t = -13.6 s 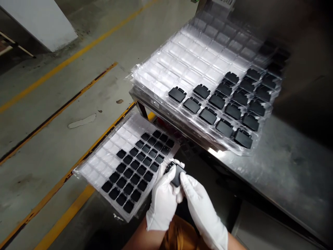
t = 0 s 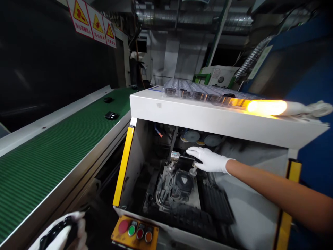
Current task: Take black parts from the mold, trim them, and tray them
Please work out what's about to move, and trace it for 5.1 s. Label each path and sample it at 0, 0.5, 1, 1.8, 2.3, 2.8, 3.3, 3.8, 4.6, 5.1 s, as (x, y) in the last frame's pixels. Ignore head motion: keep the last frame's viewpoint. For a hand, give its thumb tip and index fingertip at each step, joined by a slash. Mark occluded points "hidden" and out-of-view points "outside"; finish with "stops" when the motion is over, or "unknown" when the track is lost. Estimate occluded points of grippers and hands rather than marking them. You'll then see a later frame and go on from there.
black plastic part: hidden hidden (94, 217) (168, 147) (176, 146) (179, 146) (181, 146) (179, 147) stops
right hand: (197, 163)/(186, 152) (196, 153)/(203, 148) (194, 155)/(198, 154) (210, 223)/(210, 209) unknown

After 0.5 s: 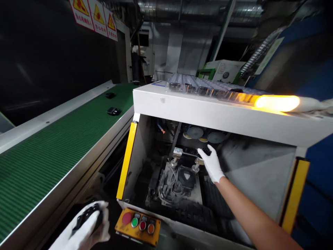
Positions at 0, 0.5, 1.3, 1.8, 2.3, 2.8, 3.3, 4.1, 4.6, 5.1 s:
black plastic part: hidden (99, 209) (171, 143) (180, 142) (183, 142) (184, 142) (182, 143) (182, 143) (182, 144) (181, 150)
right hand: (199, 149)/(207, 145) (197, 151)/(201, 151) (212, 217)/(211, 204) unknown

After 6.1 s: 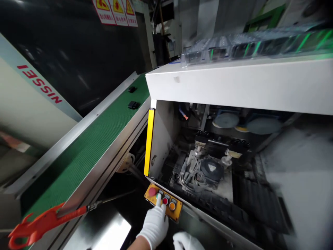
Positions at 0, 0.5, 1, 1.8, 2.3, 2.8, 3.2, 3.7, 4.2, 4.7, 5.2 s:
left hand: (163, 218)/(165, 207) outside outside outside outside outside outside outside outside outside unknown

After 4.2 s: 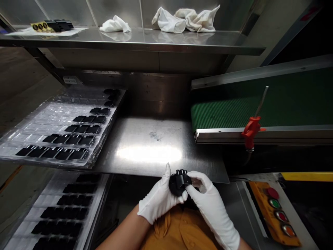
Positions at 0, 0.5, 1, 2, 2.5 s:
black plastic part: (183, 179) (184, 185) (190, 187) (195, 185) (193, 182)
left hand: (170, 164)/(186, 180) (169, 166)/(184, 182) (167, 171)/(180, 188) (181, 187)/(181, 182) (180, 183)/(183, 185)
right hand: (186, 183)/(187, 176) (195, 193)/(191, 182) (195, 192)/(196, 184) (199, 189)/(203, 178) (196, 185)/(196, 179)

